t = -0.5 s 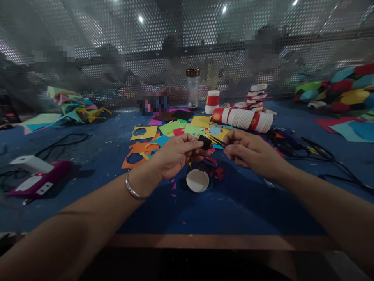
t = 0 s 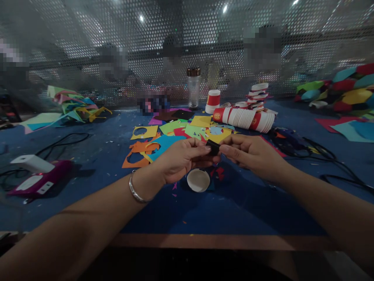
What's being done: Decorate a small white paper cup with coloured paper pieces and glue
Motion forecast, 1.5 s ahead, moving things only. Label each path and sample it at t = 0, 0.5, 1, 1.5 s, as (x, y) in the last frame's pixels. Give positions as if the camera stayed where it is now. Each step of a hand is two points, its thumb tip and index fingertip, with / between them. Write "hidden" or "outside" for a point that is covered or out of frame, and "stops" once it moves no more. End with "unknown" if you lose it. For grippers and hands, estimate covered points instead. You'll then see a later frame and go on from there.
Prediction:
small black paper piece: (213, 148) (213, 149) (214, 148) (194, 139)
dark red-handled snips: (223, 148) (223, 149) (224, 149) (233, 146)
left hand: (211, 149)/(204, 149) (212, 151)/(205, 150) (213, 151)/(206, 151) (198, 139)/(195, 139)
right hand: (216, 148)/(219, 156) (215, 151)/(221, 157) (214, 150)/(223, 158) (222, 149)/(231, 152)

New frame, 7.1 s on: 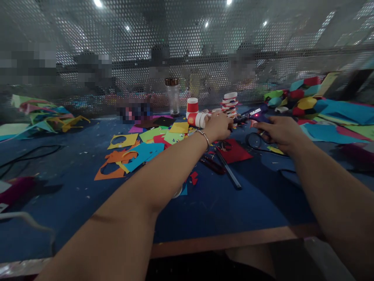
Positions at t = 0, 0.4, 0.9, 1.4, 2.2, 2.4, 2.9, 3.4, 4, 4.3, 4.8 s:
small black paper piece: hidden hidden (182, 150) (176, 143) (179, 147) stops
dark blue hot glue gun: (252, 118) (278, 96) (242, 111) (224, 117) (221, 133) (218, 135) (219, 137) (219, 137) (229, 127) (243, 124) (245, 128)
left hand: (227, 132)/(231, 130) (216, 131)/(214, 131) (185, 149)/(181, 145) (181, 151)/(176, 139) (186, 156)/(180, 142) (185, 158)/(181, 143) (186, 159)/(182, 144) (186, 159)/(182, 144) (182, 154)/(176, 140) (181, 154)/(176, 141) (182, 155)/(179, 142)
right hand: (251, 126)/(260, 128) (267, 110)/(273, 109) (237, 128)/(254, 130) (225, 141)/(229, 134) (217, 147)/(237, 158) (215, 149)/(236, 158) (215, 150)/(236, 157) (216, 150)/(236, 158) (227, 141)/(241, 143) (244, 134)/(255, 136) unknown

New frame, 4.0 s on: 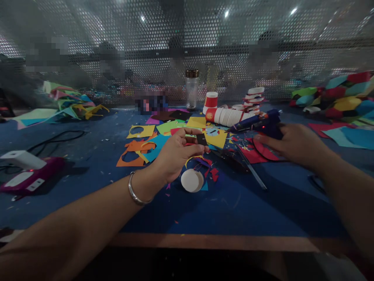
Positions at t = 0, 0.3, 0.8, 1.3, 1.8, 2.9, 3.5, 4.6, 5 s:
small black paper piece: (201, 140) (201, 141) (203, 142) (202, 141) (197, 137) (195, 136) (202, 145) (210, 153) (211, 150)
dark blue hot glue gun: (262, 123) (275, 122) (274, 127) (273, 131) (280, 138) stops
left hand: (205, 148)/(200, 133) (205, 148)/(199, 135) (205, 150)/(202, 136) (203, 148)/(200, 136) (199, 145)/(196, 132) (198, 142)/(194, 130) (205, 153)/(203, 138) (220, 160)/(207, 150) (219, 153)/(205, 150)
right hand: (253, 139)/(270, 142) (271, 133)/(286, 136) unknown

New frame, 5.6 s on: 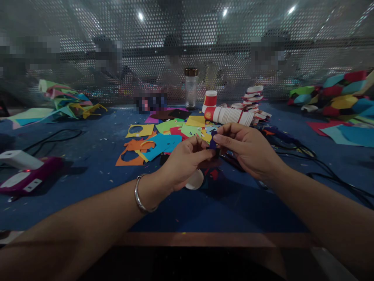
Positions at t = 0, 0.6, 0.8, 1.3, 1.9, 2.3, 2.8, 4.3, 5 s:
small black paper piece: (212, 149) (210, 149) (210, 149) (209, 146) (210, 147) (210, 147) (211, 147) (207, 142) (212, 143)
small purple paper cutout: (213, 140) (211, 138) (212, 138) (208, 135) (211, 137) (212, 137) (213, 138) (208, 133) hidden
left hand: (220, 152)/(207, 149) (216, 150)/(205, 146) (218, 151)/(205, 146) (215, 147)/(203, 141) (213, 149)/(204, 145) (216, 150)/(204, 145) (210, 147)/(204, 142) (207, 142)/(203, 139) (215, 147)/(209, 135)
right hand: (211, 138)/(217, 137) (207, 146)/(214, 146) (206, 146)/(215, 146) (207, 143)/(215, 146) (207, 146)/(214, 148) (207, 145)/(215, 149) (209, 144)/(215, 147) (209, 143)/(213, 144) (212, 140)/(219, 146)

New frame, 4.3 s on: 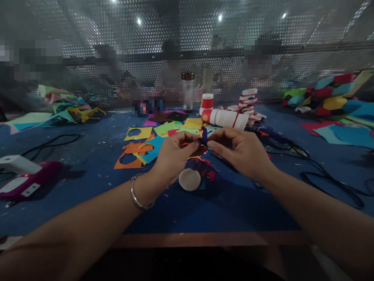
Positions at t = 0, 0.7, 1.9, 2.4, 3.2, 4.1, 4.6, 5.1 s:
dark blue hot glue gun: (275, 137) (275, 137) (275, 137) (283, 127) (316, 91) (256, 133) (255, 136) (253, 138)
left hand: (203, 144)/(200, 140) (211, 149)/(204, 137) (203, 140)/(193, 143) (203, 142)/(194, 145) (207, 145)/(196, 147) (203, 146)/(196, 148) stops
right hand: (205, 144)/(208, 146) (207, 141)/(215, 147) (270, 129)/(276, 134) unknown

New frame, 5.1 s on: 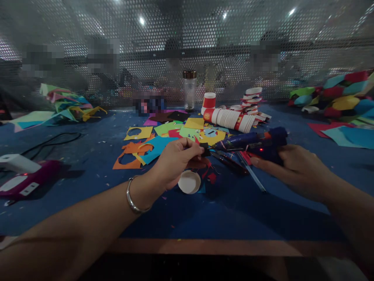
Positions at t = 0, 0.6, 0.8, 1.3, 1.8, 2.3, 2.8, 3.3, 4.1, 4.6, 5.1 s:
small black paper piece: (205, 149) (204, 150) (204, 150) (205, 150) (204, 144) (201, 142) (201, 142) (198, 140) (199, 143) (200, 145) (206, 154)
dark blue hot glue gun: (259, 144) (258, 144) (258, 144) (259, 143) (264, 136) (291, 122) (284, 127) (272, 133) (257, 143) (257, 143) hidden
left hand: (205, 147)/(197, 151) (205, 147)/(197, 151) (205, 148)/(197, 151) (204, 149)/(198, 153) (204, 144)/(197, 146) (201, 141)/(193, 145) (202, 142)/(193, 144) (199, 140)/(191, 142) (202, 142)/(193, 145) (202, 144)/(193, 146) (208, 155)/(202, 153)
right hand: (247, 158)/(267, 172) (249, 157)/(270, 172) (248, 158)/(268, 171) (253, 158)/(274, 171) (253, 151)/(274, 163) (276, 129)/(286, 131) (275, 128)/(279, 133) (272, 131)/(276, 135) (220, 184)/(216, 182) (218, 179)/(222, 179) (213, 161)/(220, 160)

